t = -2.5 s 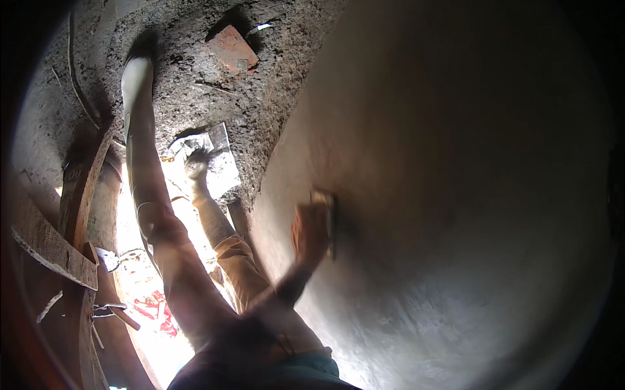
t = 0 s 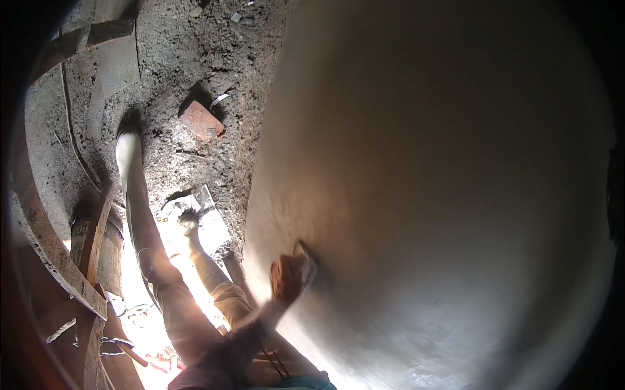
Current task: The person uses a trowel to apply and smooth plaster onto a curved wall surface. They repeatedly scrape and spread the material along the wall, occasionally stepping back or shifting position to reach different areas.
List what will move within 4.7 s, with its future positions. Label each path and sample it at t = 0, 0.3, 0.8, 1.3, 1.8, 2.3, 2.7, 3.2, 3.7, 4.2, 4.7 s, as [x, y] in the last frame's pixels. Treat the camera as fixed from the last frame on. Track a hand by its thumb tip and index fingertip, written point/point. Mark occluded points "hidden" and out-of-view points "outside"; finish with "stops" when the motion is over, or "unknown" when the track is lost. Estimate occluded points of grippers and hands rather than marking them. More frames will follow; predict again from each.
narrow steel finishing trowel: [305, 266] [358, 63] [371, 208] [384, 255] [456, 71] [519, 40] [453, 311] hidden [491, 354] hidden [454, 339]
left hand: [302, 264]/[297, 258] [357, 65]/[338, 41] [371, 212]/[357, 199] [378, 264]/[370, 242] [464, 60]/[441, 24] [533, 29]/outside [443, 315]/[458, 302] unknown

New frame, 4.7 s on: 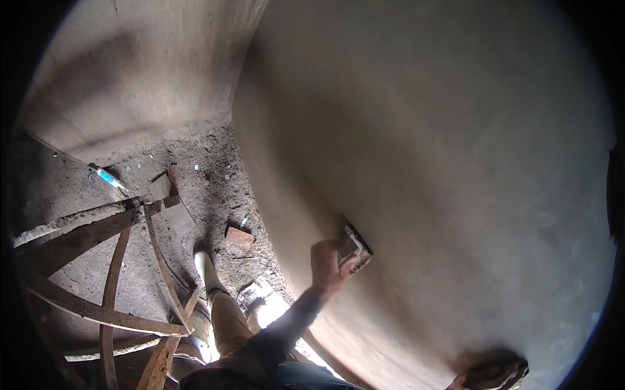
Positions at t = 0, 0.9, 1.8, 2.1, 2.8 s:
narrow steel finishing trowel: [353, 251] [384, 320] [319, 380] [336, 387] outside
left hand: [350, 246]/[333, 231] [392, 328]/[382, 316] [310, 375]/[299, 365] [310, 373]/[301, 362] outside/[270, 383]
right hand: outside outside outside/[333, 386] outside/[345, 385] outside

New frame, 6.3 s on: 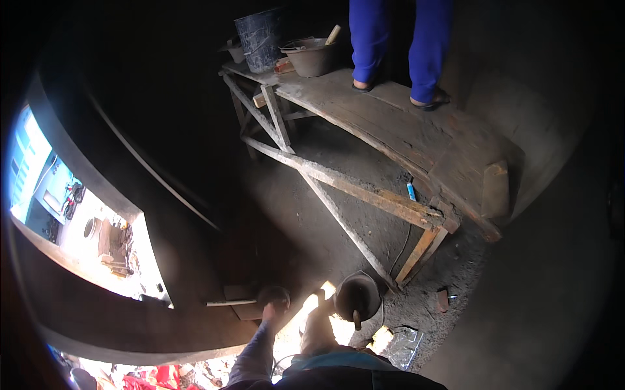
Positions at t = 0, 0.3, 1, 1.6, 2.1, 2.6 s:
narrow steel finishing trowel: [272, 300] [255, 127] hidden hidden hidden hidden
wide rectangular plastering float: [284, 66] [284, 66] [261, 76] [238, 87] [335, 244] [364, 299]
left hand: [284, 304]/[282, 304] [267, 135]/[266, 132] [409, 44]/[409, 38] [284, 84]/[290, 83] [318, 245]/[335, 247] [359, 279]/[367, 275]
right hand: [392, 370]/[392, 367] [406, 340]/[407, 341] [303, 348]/[303, 351] [361, 318]/[362, 321] [354, 275]/[366, 258] [366, 322]/[366, 296]

